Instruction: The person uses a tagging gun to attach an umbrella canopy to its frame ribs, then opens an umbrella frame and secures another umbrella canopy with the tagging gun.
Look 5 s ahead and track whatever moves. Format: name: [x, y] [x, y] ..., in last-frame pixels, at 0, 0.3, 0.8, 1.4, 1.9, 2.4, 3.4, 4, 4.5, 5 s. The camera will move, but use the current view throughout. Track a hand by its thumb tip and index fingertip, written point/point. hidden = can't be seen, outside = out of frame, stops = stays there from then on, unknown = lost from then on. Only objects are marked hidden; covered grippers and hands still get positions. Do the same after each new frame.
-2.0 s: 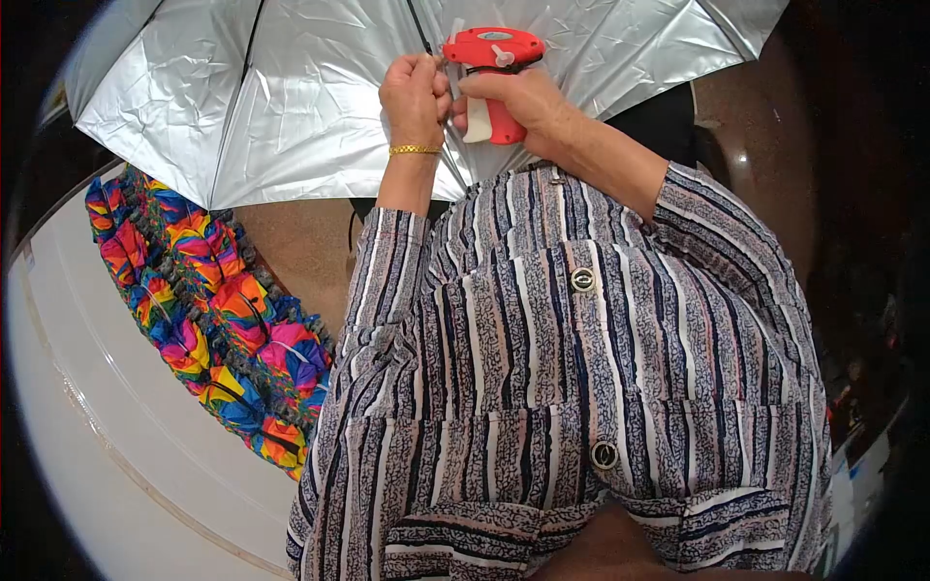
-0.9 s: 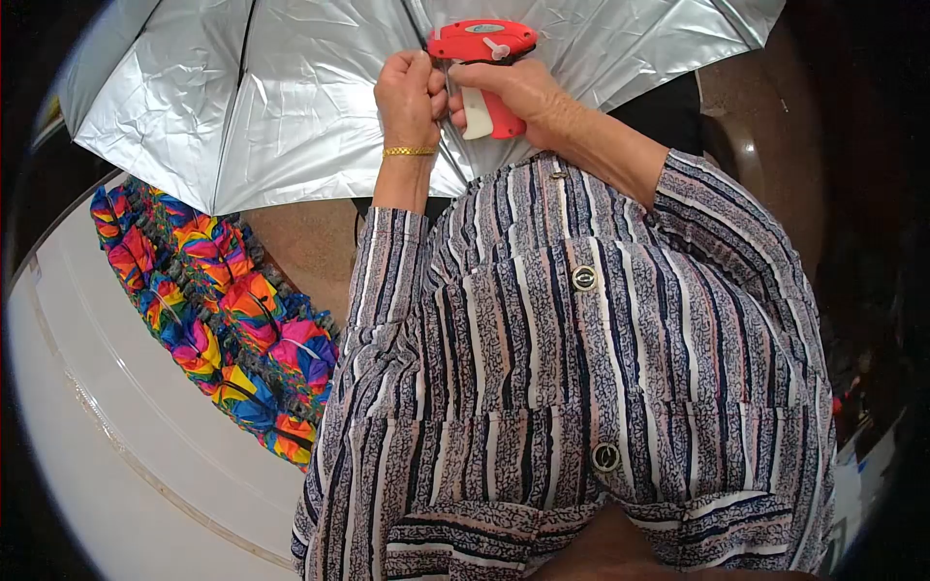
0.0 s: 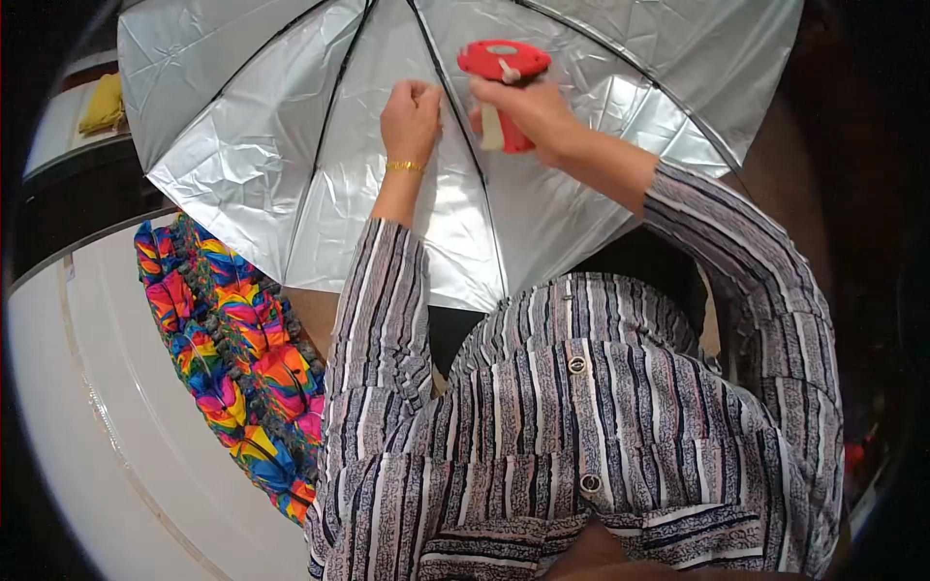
red tagging gun: [504, 80] [483, 67] [485, 76] [487, 75] [488, 78] [487, 78] [486, 74] stops
silver-gray folding umbrella: [414, 87] [414, 84] [409, 95] [409, 98] [405, 99] [405, 101] [399, 96] [395, 91] [392, 86] [389, 83]
right hand: [476, 91]/[478, 87] [454, 75]/[458, 77] [460, 76]/[455, 88] [466, 71]/[458, 88] stops

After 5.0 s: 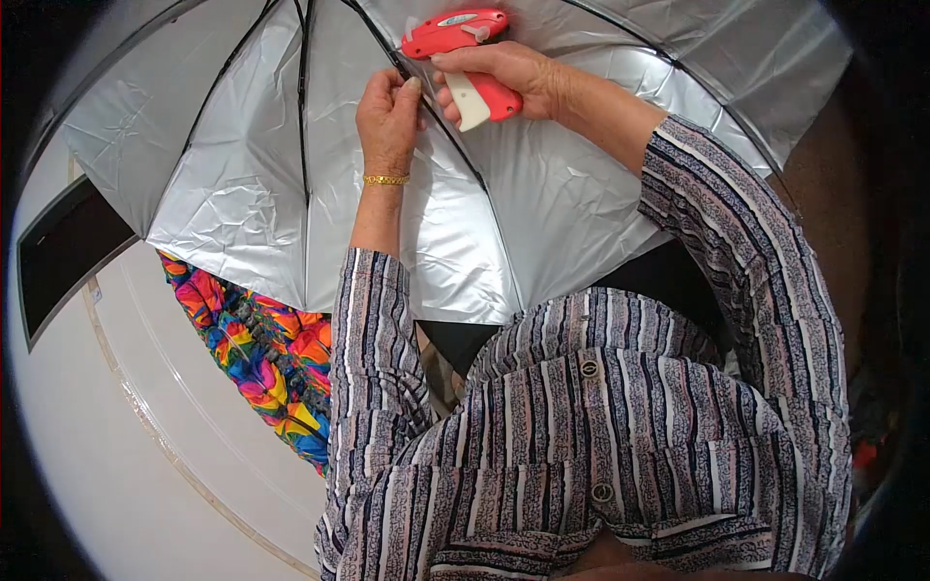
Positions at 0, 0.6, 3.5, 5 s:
red tagging gun: [464, 52] [467, 46] [402, 105] [402, 105]
silver-gray folding umbrella: [356, 87] [353, 83] [87, 446] hidden
right hand: [439, 60]/[438, 77] [431, 62]/[432, 76] [469, 387]/[458, 384] [512, 406]/[490, 385]

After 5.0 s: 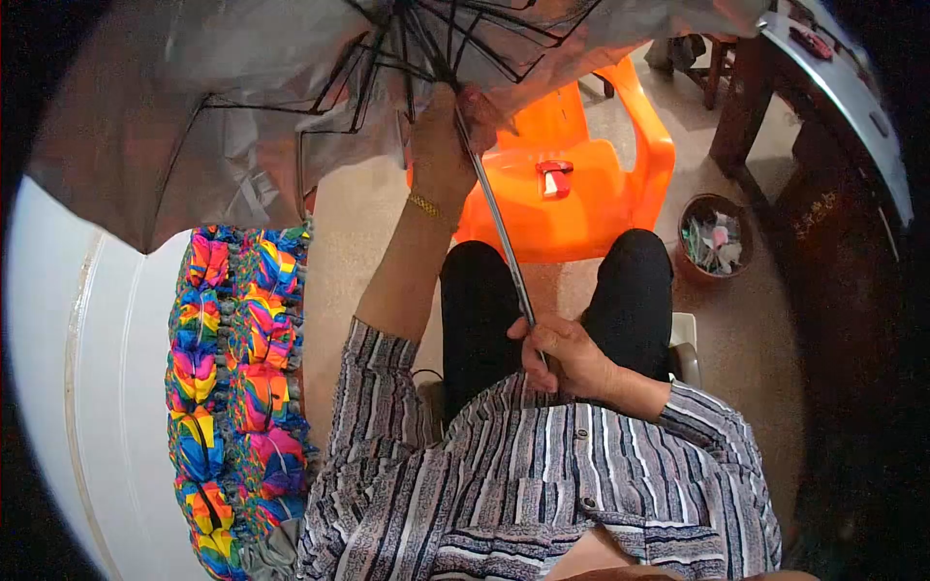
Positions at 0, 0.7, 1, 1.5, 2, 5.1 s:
silver-gray folding umbrella: [407, 51] [524, 137] [503, 144] [538, 169] [492, 214] hidden
left hand: [437, 83]/[470, 97] [531, 244]/[548, 259] [525, 249]/[541, 260] [556, 265]/[569, 281] [450, 291]/[455, 295] [712, 285]/[703, 286]
right hand: [535, 331]/[514, 335] [703, 208]/[694, 204] [709, 177]/[692, 182] [712, 170]/[690, 165] [549, 231]/[540, 222] [829, 414]/[835, 396]

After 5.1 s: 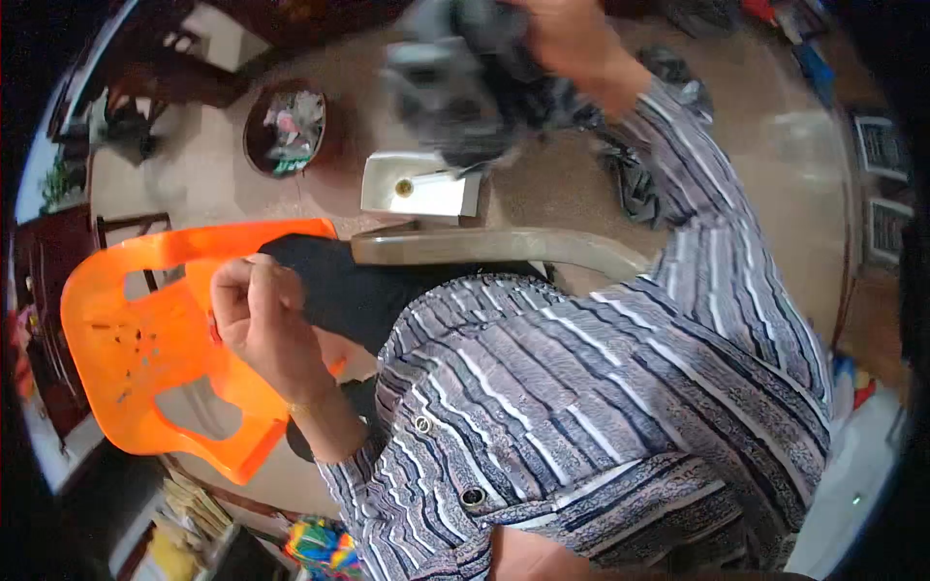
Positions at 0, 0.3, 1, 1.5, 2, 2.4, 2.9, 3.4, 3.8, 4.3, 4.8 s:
silver-gray folding umbrella: [472, 80] [248, 70] [160, 267] [173, 385] [234, 444] [193, 508] [133, 465] [178, 550] [152, 560] [108, 544] [126, 530]
right hand: [480, 2]/outside [172, 68]/[107, 50] [266, 538]/[258, 528] [280, 350]/[292, 342] [267, 367]/[294, 358] [340, 397]/[367, 392] [206, 409]/[228, 435] [239, 434]/[249, 434] [276, 462]/[303, 472] [261, 509]/[285, 517] [269, 463]/[280, 469]

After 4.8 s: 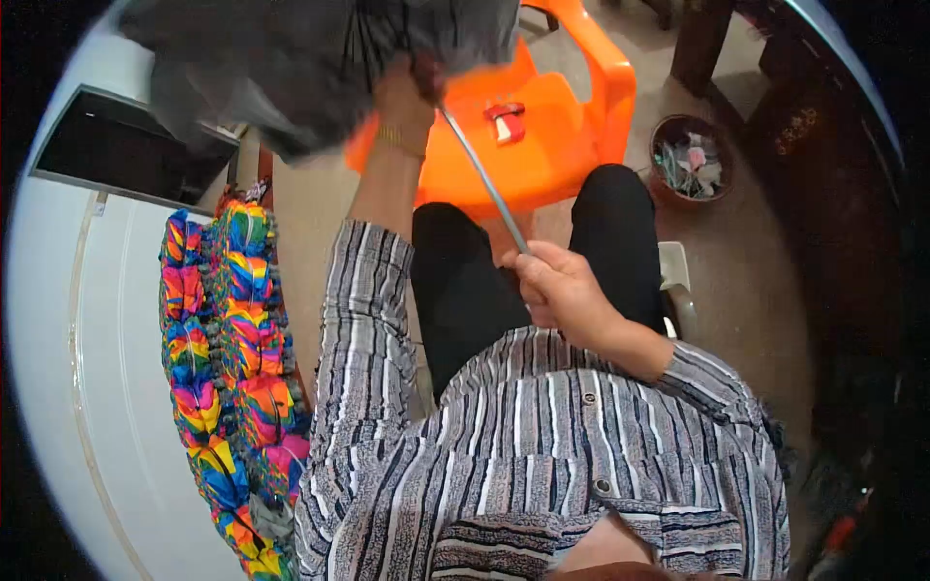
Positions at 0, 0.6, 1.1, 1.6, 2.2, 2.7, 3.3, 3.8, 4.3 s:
silver-gray folding umbrella: [349, 51] outside outside outside outside hidden outside [308, 1] [456, 90]
left hand: [396, 32]/[414, 47] outside outside outside unknown
right hand: [524, 263]/[508, 268] [513, 281]/[498, 280] [511, 324]/[493, 316] [509, 304]/[492, 294] [578, 292]/[533, 330] [557, 278]/[533, 324] [546, 315]/[529, 346] [464, 256]/[431, 285] [866, 424]/[880, 192]

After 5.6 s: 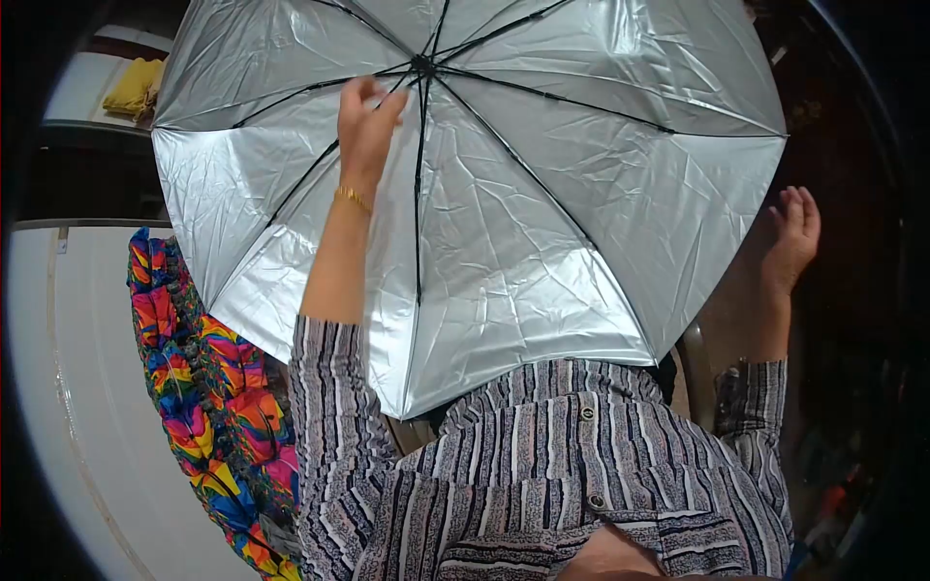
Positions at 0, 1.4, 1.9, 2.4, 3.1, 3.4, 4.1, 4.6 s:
red tagging gun: hidden hidden hidden [653, 185] [584, 218] [577, 262] [576, 272] [569, 279]
silver-gray folding umbrella: [443, 131] [336, 152] [409, 175] [500, 211] [502, 198] [508, 208] [510, 229] [507, 234]
left hand: [401, 91]/[381, 84] [175, 120]/[177, 126] unknown
right hand: [796, 194]/[793, 181] [561, 137]/[563, 143] unknown

